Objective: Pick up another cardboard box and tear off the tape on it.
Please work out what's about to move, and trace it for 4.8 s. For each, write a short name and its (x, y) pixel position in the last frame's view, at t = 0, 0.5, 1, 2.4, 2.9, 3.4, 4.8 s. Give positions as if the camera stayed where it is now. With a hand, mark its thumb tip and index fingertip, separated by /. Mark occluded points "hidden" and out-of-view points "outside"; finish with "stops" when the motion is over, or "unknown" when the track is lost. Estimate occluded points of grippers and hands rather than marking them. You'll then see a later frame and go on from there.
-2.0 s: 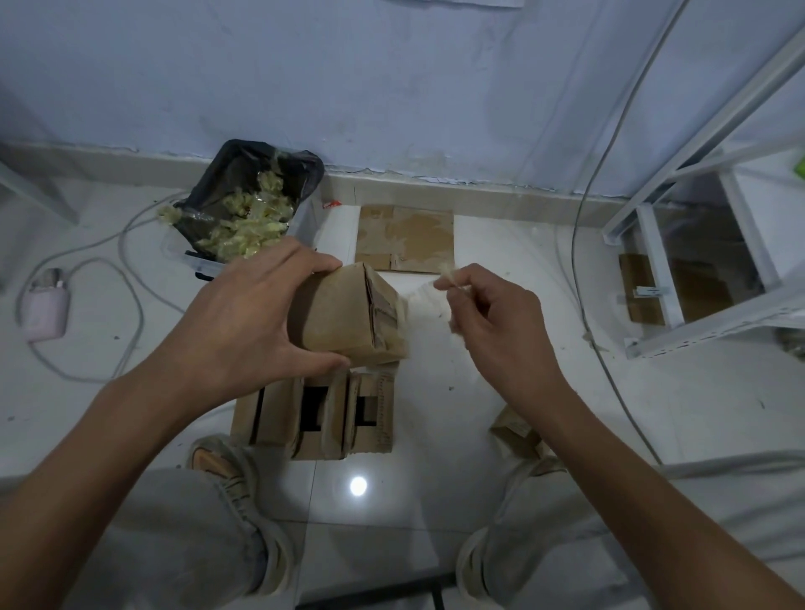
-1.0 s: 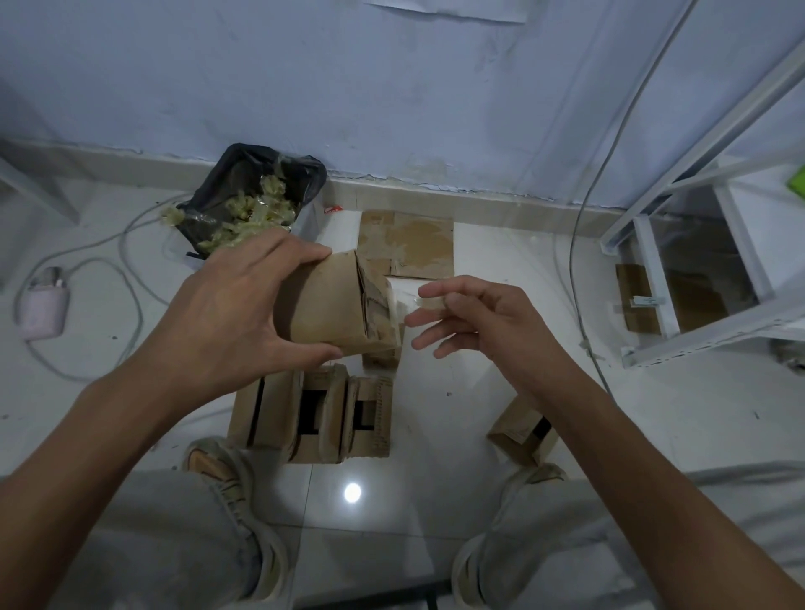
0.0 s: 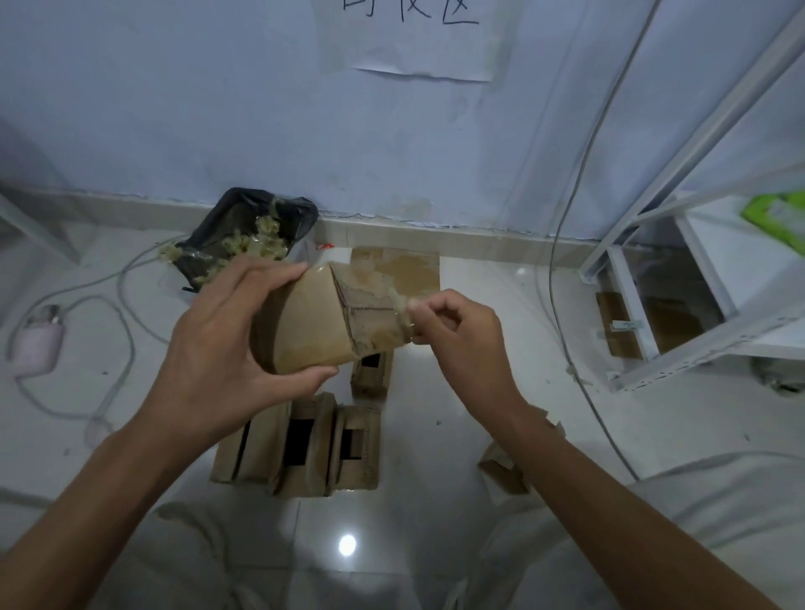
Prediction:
small cardboard box with torn surface: (330, 319) (343, 347) (348, 381) (374, 418) (402, 457) (419, 471) (376, 480)
strip of clear yellowish tape: (405, 312) (423, 324) (411, 356) (404, 387) (393, 395) (391, 393) (372, 398)
left hand: (332, 373)/(306, 270) (331, 410)/(314, 308) (345, 443)/(325, 345) (400, 455)/(370, 349) (397, 428)/(386, 380) (370, 407)/(365, 410) (394, 411)/(373, 406)
right hand: (415, 305)/(412, 317) (433, 328)/(436, 329) (418, 357)/(412, 355) (403, 387)/(413, 392) (404, 390)/(414, 397) (403, 406)/(410, 398) (392, 411)/(402, 399)

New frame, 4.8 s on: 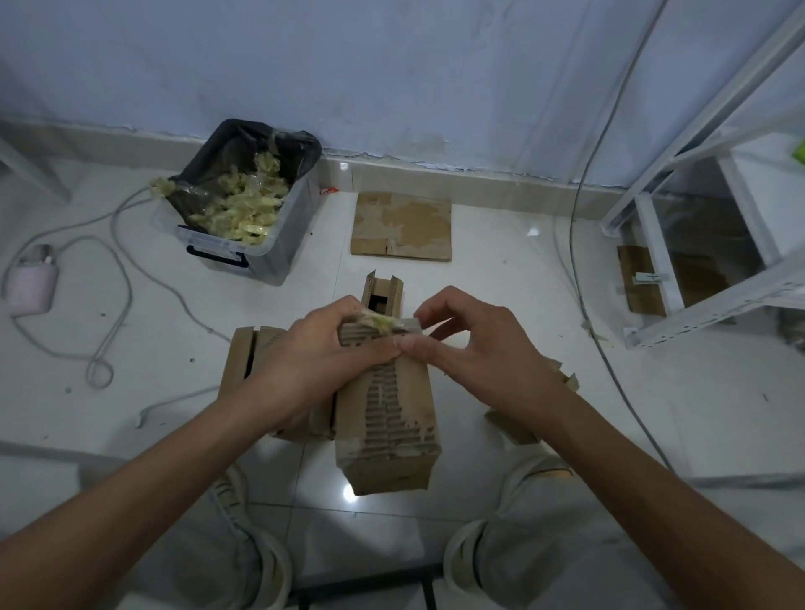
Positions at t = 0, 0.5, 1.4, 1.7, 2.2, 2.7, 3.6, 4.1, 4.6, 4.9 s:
small cardboard box with torn surface: (386, 409) (382, 421) (354, 444) (327, 489) (299, 500) (351, 462) (381, 441) (371, 412) (385, 369) (388, 362)
strip of clear yellowish tape: (382, 322) (388, 334) (394, 344) (398, 372) (391, 387) (393, 357) (395, 352) (412, 342) (412, 327) (428, 340)
left hand: (407, 337)/(383, 333) (418, 354)/(381, 344) (410, 406)/(385, 376) (387, 442)/(388, 411) (374, 457)/(380, 423) (406, 418)/(394, 388) (397, 356)/(391, 356) (413, 332)/(387, 305) (401, 405)/(392, 310) (403, 404)/(396, 313)
right hand: (405, 335)/(416, 327) (406, 341)/(417, 344) (425, 360)/(420, 378) (417, 398)/(403, 413) (412, 400)/(404, 427) (405, 351)/(396, 359) (403, 353)/(395, 347) (416, 349)/(425, 346) (419, 339)/(418, 347) (432, 336)/(438, 343)

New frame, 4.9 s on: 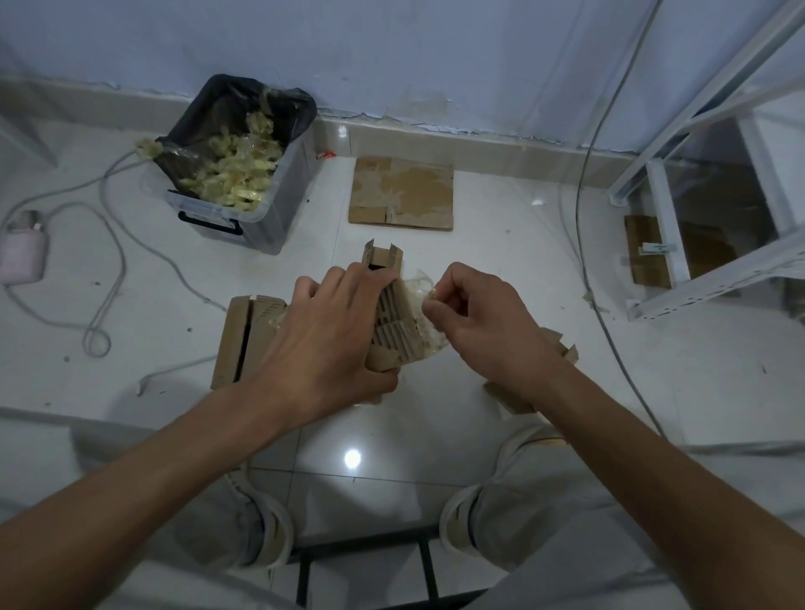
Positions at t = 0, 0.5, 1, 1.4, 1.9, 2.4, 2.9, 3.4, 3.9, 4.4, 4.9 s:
small cardboard box with torn surface: (384, 332) (377, 320) (381, 334) (378, 332) (381, 320) (382, 325) (359, 308) (369, 338) (262, 309) (231, 290) (123, 276)
strip of clear yellowish tape: (425, 309) (415, 300) (409, 305) (411, 311) (415, 308) (416, 299) (471, 279) (382, 270) (326, 233) (285, 205) (254, 184)
left hand: (399, 374)/(392, 282) (387, 372)/(381, 275) (394, 389)/(395, 288) (388, 381)/(391, 284) (390, 371)/(390, 273) (395, 377)/(396, 273) (368, 355)/(368, 255) (390, 368)/(382, 289) (337, 296)/(331, 224) (305, 270)/(289, 211) (198, 252)/(151, 161)
right hand: (429, 306)/(436, 313) (422, 299)/(411, 290) (402, 318)/(415, 330) (420, 314)/(414, 319) (430, 286)/(410, 281) (417, 303)/(417, 313) (483, 251)/(487, 264) (408, 258)/(408, 269) (325, 238)/(318, 232) (269, 199)/(275, 215) (258, 170)/(249, 187)

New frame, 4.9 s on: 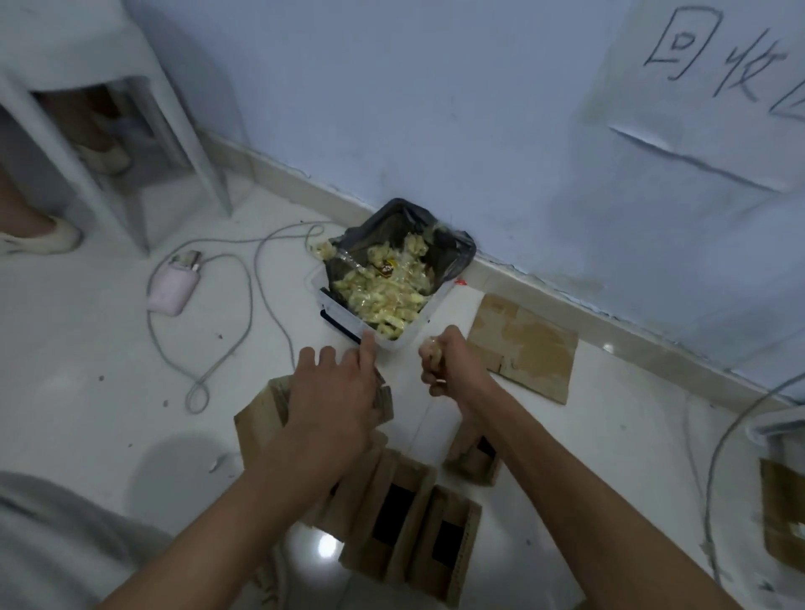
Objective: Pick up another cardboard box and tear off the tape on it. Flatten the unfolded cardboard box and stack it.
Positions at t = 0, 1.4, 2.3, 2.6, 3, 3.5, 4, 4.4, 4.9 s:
small cardboard box with torn surface: (296, 421) (594, 557) (588, 548) (587, 556) (586, 514) (627, 514) (577, 482) (555, 360) (521, 348)
left hand: (365, 413)/(365, 318) (650, 563)/(621, 490) (567, 495)/(585, 506) (582, 509)/(593, 508) (570, 506)/(524, 457) (539, 493)/(592, 461) (547, 478)/(539, 457) (532, 371)/(533, 334) (506, 354)/(506, 338)
right hand: (441, 338)/(428, 355) (659, 540)/(634, 494) (648, 556)/(682, 484) (640, 542)/(632, 498) (710, 527)/(667, 533) (740, 513)/(673, 506) (631, 492)/(649, 479) (580, 385)/(589, 362) (536, 374)/(539, 359)

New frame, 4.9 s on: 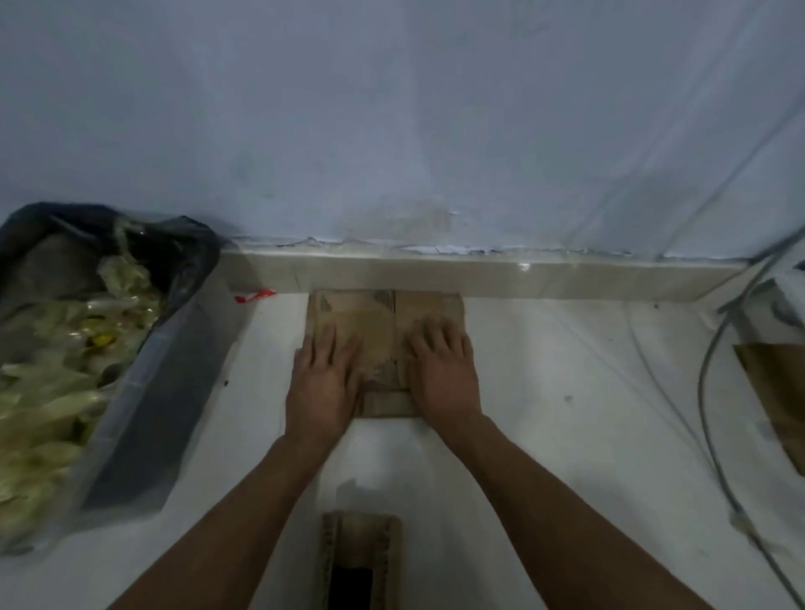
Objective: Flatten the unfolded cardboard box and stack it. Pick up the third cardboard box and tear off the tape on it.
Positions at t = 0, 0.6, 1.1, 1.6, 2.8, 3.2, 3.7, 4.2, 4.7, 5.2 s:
small cardboard box with printed text: (360, 566) (360, 566) (393, 560) outside hidden hidden hidden hidden hidden outside
left hand: (360, 366)/(354, 338) (337, 371)/(334, 322) (381, 517)/(339, 465) unknown
right hand: (421, 368)/(416, 343) (348, 461)/(381, 415) (471, 567)/(458, 543) unknown

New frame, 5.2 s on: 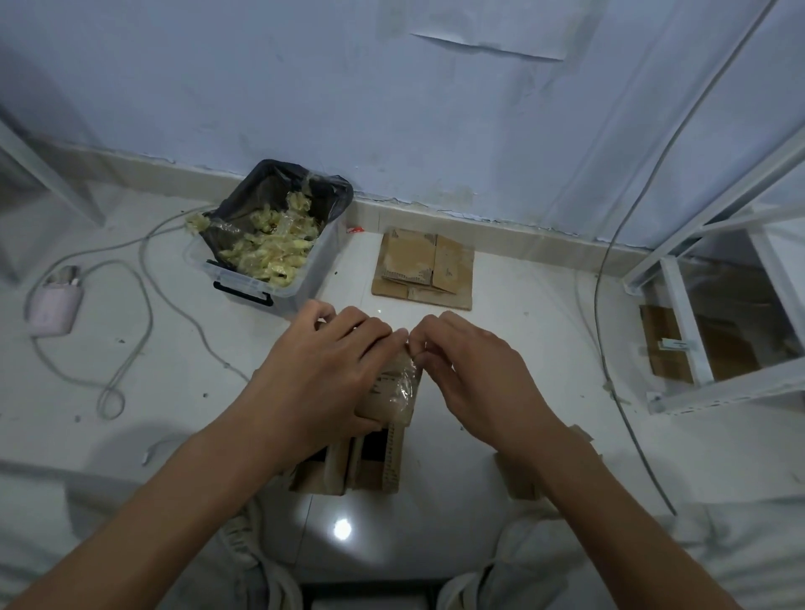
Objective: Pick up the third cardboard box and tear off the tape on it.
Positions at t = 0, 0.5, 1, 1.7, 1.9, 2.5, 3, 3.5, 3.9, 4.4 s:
small cardboard box with printed text: (384, 384) (382, 386) (365, 361) (363, 335) (370, 353) (383, 366) (386, 369) (383, 355) (380, 357) (376, 338)
strip of clear tape: (405, 384) (405, 394) (399, 369) (392, 335) (398, 345) (417, 374) (428, 364) (427, 355) (415, 324) (420, 317)
left hand: (373, 423)/(387, 332) (377, 424)/(389, 334) (384, 398)/(382, 325) (369, 372)/(364, 289) (394, 392)/(386, 317) (392, 404)/(389, 318) (390, 405)/(393, 317) (399, 397)/(376, 315) (404, 399)/(364, 333) (391, 387)/(370, 300)
right hand: (422, 352)/(421, 360) (402, 362)/(428, 377) (404, 339)/(417, 298) (428, 315)/(427, 348) (412, 331)/(419, 362) (421, 336)/(436, 370) (426, 330)/(456, 375) (431, 337)/(432, 358) (407, 333)/(425, 364) (429, 339)/(430, 368)

